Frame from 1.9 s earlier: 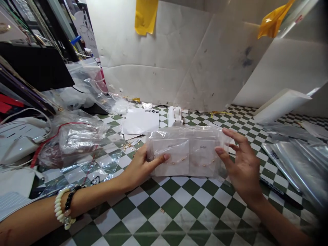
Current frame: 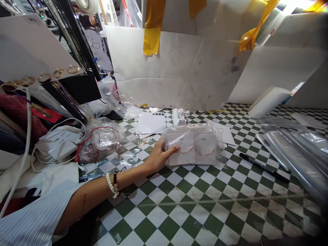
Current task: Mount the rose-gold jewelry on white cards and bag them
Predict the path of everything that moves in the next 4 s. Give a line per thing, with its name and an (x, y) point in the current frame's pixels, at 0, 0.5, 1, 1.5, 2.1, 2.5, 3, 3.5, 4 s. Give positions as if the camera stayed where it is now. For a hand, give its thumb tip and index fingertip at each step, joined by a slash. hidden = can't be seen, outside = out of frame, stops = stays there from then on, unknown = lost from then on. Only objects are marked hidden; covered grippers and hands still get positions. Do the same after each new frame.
bundle of clear bags with jewelry cards: (194, 145) (194, 145) (196, 145) (196, 145) (207, 146) (210, 149) (207, 150) (213, 151) (215, 150)
left hand: (179, 146)/(176, 139) (179, 146)/(175, 139) (180, 146)/(176, 139) (181, 145)/(176, 140) (188, 151)/(184, 145) (188, 159)/(181, 128) (188, 134)/(188, 118) (197, 152)/(202, 139) (196, 170)/(215, 149)

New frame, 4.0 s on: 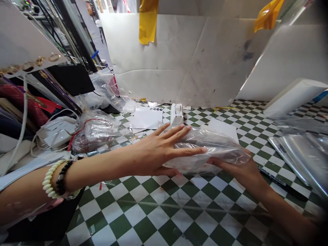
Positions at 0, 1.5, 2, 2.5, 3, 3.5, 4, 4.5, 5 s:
bundle of clear bags with jewelry cards: (202, 150) (202, 151) (197, 163) stops
left hand: (180, 171)/(204, 149) (157, 125)/(160, 107) (176, 92)/(173, 99) unknown
right hand: (208, 160)/(208, 141) (211, 144)/(213, 141) (200, 153)/(213, 123) outside/(53, 211) (91, 181)/(124, 158) (119, 174)/(130, 176) (152, 184)/(156, 188) (263, 183)/(269, 180) (252, 177)/(257, 166)

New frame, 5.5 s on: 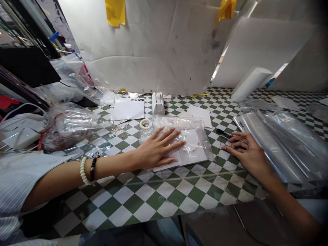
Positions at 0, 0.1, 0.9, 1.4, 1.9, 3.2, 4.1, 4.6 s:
bundle of clear bags with jewelry cards: (178, 142) (178, 142) (178, 142) (178, 142) (175, 147) (173, 148) (172, 146) (176, 148)
black marker pen: (233, 140) (235, 138) (235, 137) (240, 137) (243, 122) (213, 126) (211, 118) (211, 118)
right hand: (223, 145)/(232, 135) (225, 142)/(230, 136) (235, 139)/(235, 138) (235, 139)/(238, 134) (233, 121)/(238, 123) (220, 128)/(209, 119) (200, 120)/(200, 111) (197, 123)/(193, 114)

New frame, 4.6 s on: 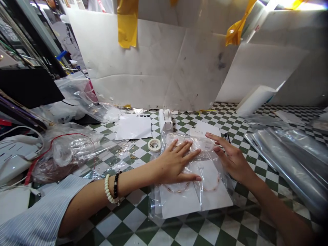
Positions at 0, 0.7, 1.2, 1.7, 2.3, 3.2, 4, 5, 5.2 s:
bundle of clear bags with jewelry cards: (192, 178) (192, 177) (192, 177) (192, 177) (188, 176) (191, 181) (211, 140) (204, 142) (206, 138)
right hand: (213, 147)/(206, 135) (209, 148)/(203, 137) (209, 148)/(203, 138) (206, 150)/(202, 142) (203, 165)/(202, 144) (207, 176)/(199, 141) (223, 153)/(249, 153) (216, 162)/(217, 128) (217, 150)/(230, 131)

